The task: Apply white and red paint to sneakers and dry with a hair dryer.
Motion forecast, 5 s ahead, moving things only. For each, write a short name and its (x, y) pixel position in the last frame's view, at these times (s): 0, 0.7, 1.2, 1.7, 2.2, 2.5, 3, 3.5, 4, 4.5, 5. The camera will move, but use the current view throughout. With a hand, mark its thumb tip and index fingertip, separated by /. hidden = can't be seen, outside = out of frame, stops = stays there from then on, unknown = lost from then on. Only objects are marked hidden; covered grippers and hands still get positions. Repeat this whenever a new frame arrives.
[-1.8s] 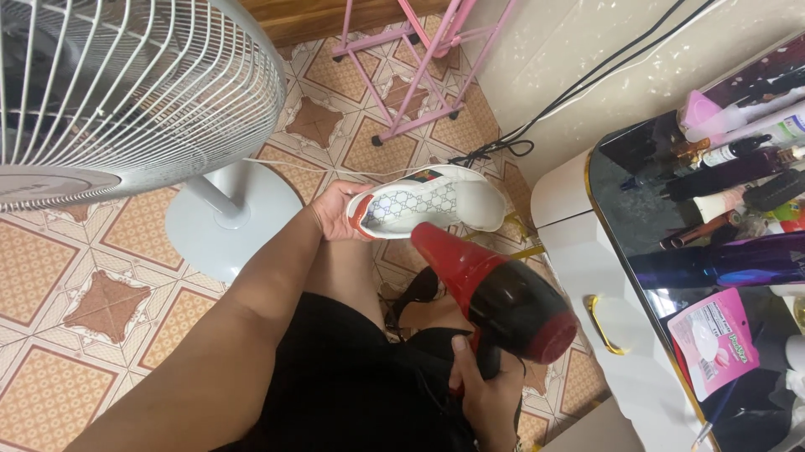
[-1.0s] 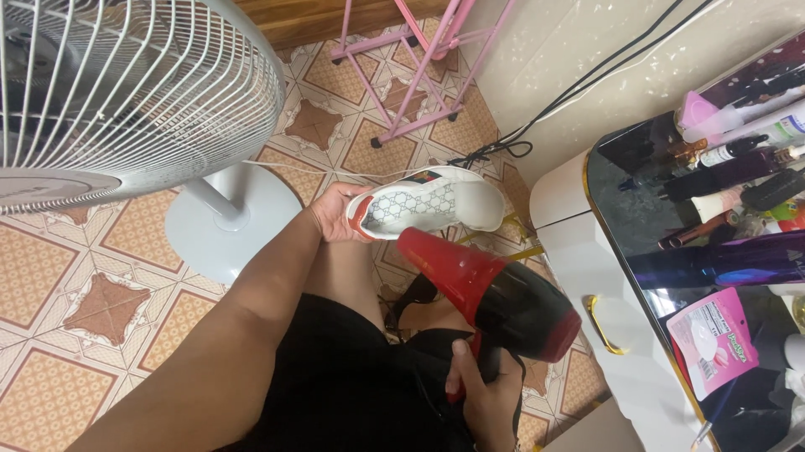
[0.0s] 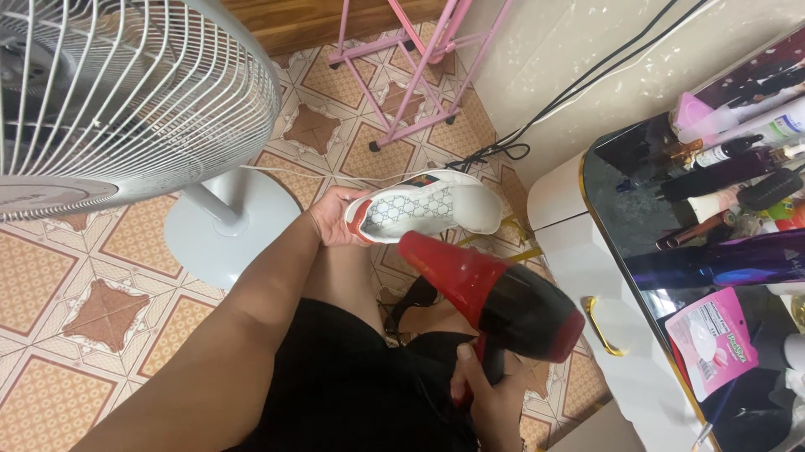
red and black hair dryer: (497, 298) (494, 297) (502, 299) (496, 298) (499, 295) (494, 300) (490, 295) (487, 294) (484, 293) (481, 293) (490, 291)

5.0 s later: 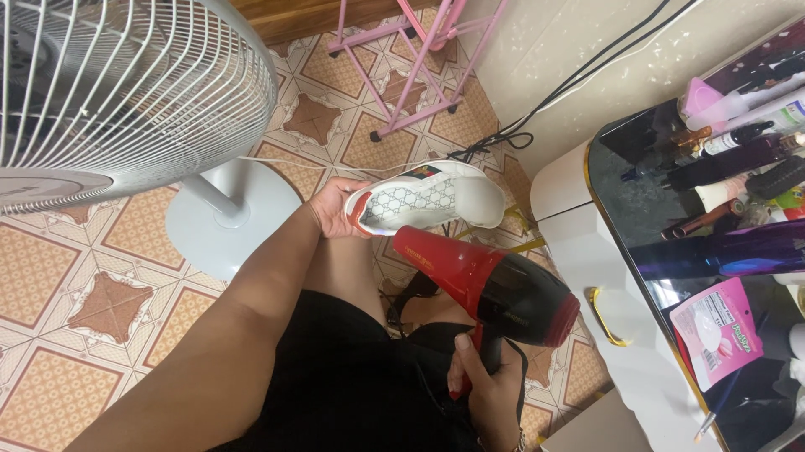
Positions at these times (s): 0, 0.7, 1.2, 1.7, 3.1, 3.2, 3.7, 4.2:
white sneaker with red heel tab: (421, 198) (421, 198) (406, 198) (401, 229) (449, 265) (450, 269) stops
red and black hair dryer: (492, 286) (500, 281) (580, 277) (659, 166) (585, 219) stops
left hand: (366, 181)/(387, 195) (366, 183)/(388, 197) (355, 180)/(378, 195) (340, 234)/(372, 232) (356, 291)/(401, 275) (358, 302)/(407, 273) (358, 310)/(408, 275) (362, 318)/(410, 275)
right hand: (463, 333)/(461, 352) (465, 329)/(462, 346) (511, 311)/(543, 300) (630, 227)/(661, 234) (428, 338)/(435, 328) (417, 337)/(424, 324) (412, 340)/(423, 328) (414, 346)/(424, 346)

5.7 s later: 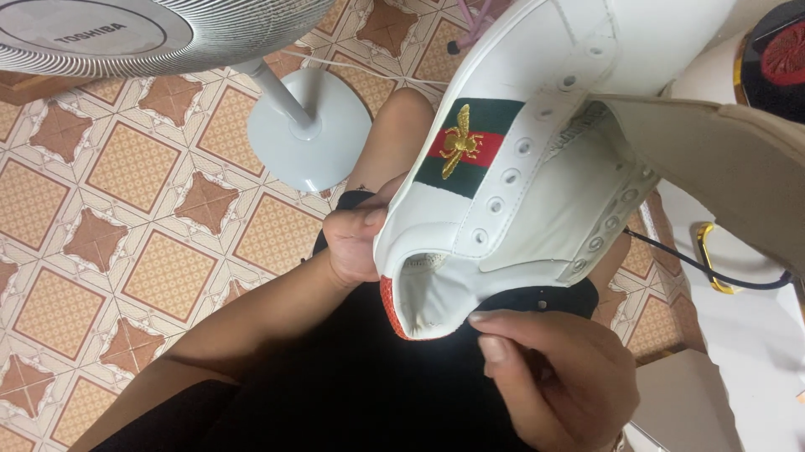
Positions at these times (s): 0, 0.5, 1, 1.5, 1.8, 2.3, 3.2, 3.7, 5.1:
white sneaker with red heel tab: (528, 169) (538, 171) (538, 167) (524, 163) (523, 162) (518, 157) (484, 143) (481, 147) (487, 144)
left hand: (371, 218)/(451, 170) (382, 219)/(458, 181) (387, 216)/(453, 182) (380, 208)/(450, 168) (378, 209)/(453, 167) (381, 207)/(453, 157) (386, 183)/(433, 177) (383, 186)/(426, 183) (390, 188)/(436, 169)
right hand: (501, 332)/(499, 316) (431, 304)/(426, 290) (423, 309)/(429, 292) (463, 306)/(466, 294) (527, 322)/(511, 328) (487, 302)/(485, 292) (468, 270)/(490, 255) (467, 267)/(485, 258) (474, 274)/(485, 273)

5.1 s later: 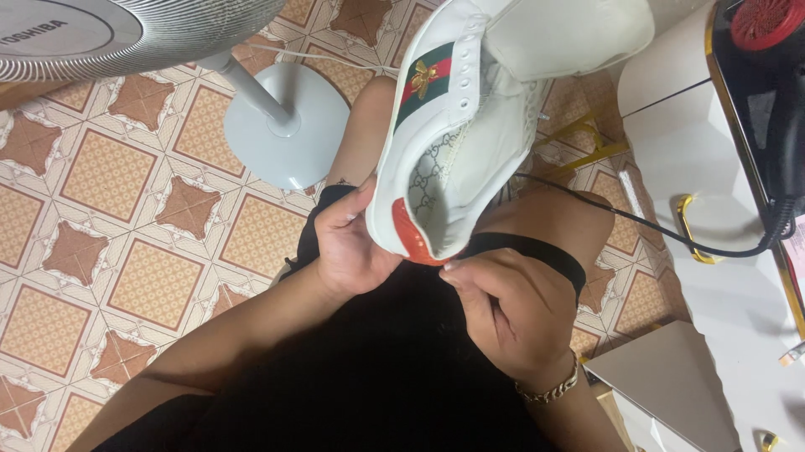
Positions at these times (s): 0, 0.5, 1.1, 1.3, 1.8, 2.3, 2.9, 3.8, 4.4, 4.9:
white sneaker with red heel tab: (459, 132) (451, 124) (443, 132) (436, 135) (401, 133) (422, 146) (455, 147) (427, 153) stops
left hand: (363, 183)/(409, 160) (370, 171)/(412, 148) (370, 166)/(419, 158) (371, 170)/(413, 162) (371, 175)/(408, 152) (379, 173)/(416, 163) (438, 131)/(460, 130) (460, 147)/(443, 144) (394, 202)/(393, 170) (428, 216)/(436, 182)
right hand: (451, 264)/(461, 261) (496, 241)/(511, 237) (476, 232)/(486, 215) (479, 224)/(486, 210) (486, 225)/(483, 224) (526, 232)/(513, 236) (572, 261)/(568, 261) (565, 249)/(565, 252) outside outside

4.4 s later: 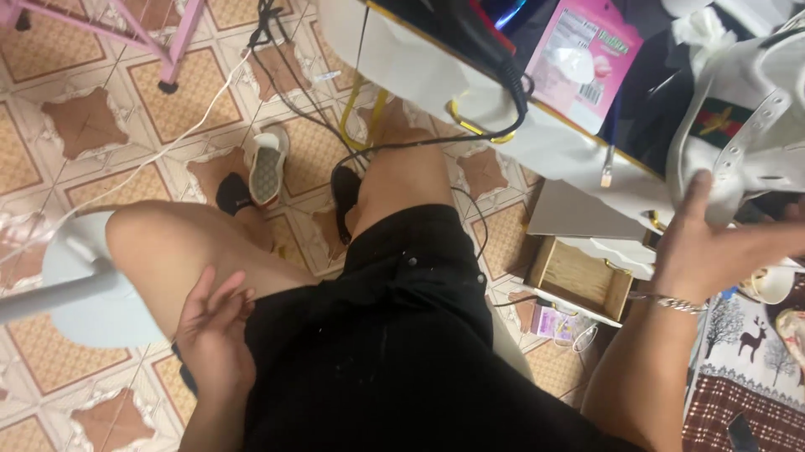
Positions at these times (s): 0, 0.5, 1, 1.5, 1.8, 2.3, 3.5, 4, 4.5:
red and black hair dryer: (459, 19) (459, 19) (459, 19) outside outside (340, 141) (307, 311) (324, 286) (370, 263)
white sneaker with dark green heel tab: (740, 128) (735, 131) (318, 233) (206, 347) (196, 358) (216, 338) (224, 362) (227, 356) (211, 357)
left hand: (233, 301)/(210, 270) (262, 298)/(242, 261) (192, 300)/(261, 220) (126, 361)/(173, 305) (112, 372)/(158, 317) (126, 345)/(186, 290) (119, 355)/(192, 301) (127, 349)/(195, 298) (104, 359)/(174, 302)
right hand: (699, 197)/(801, 211) (694, 180)/(746, 176) (354, 332)/(389, 258) (383, 52)/outside outside (397, 190)/(419, 124) (364, 310)/(358, 267) (374, 308)/(402, 199) (397, 292)/(408, 279)

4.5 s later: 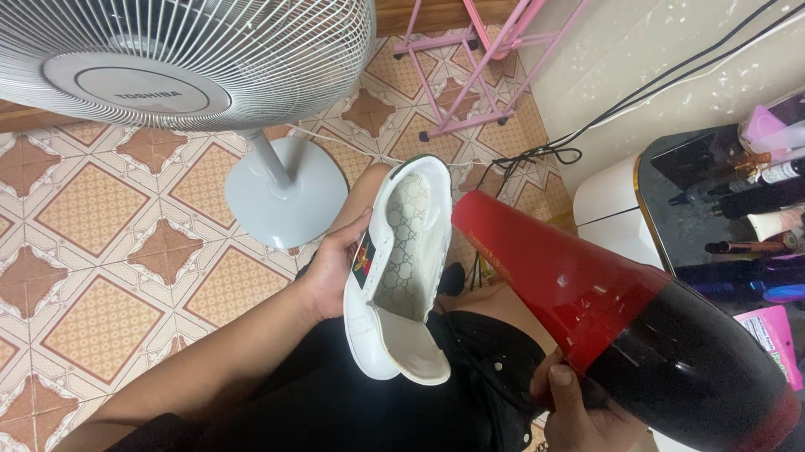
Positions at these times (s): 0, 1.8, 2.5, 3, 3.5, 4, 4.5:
red and black hair dryer: (629, 326) hidden hidden (553, 304) (554, 310) (549, 325) (564, 330)
white sneaker with dark green heel tab: (396, 267) (388, 244) (387, 255) (389, 262) (395, 262) (391, 262) (397, 259)
left hand: (369, 207)/(419, 223) (346, 194)/(387, 206) (351, 195)/(390, 193) (358, 203)/(393, 197) (362, 206)/(405, 220) (359, 208)/(397, 217) (366, 207)/(405, 222)

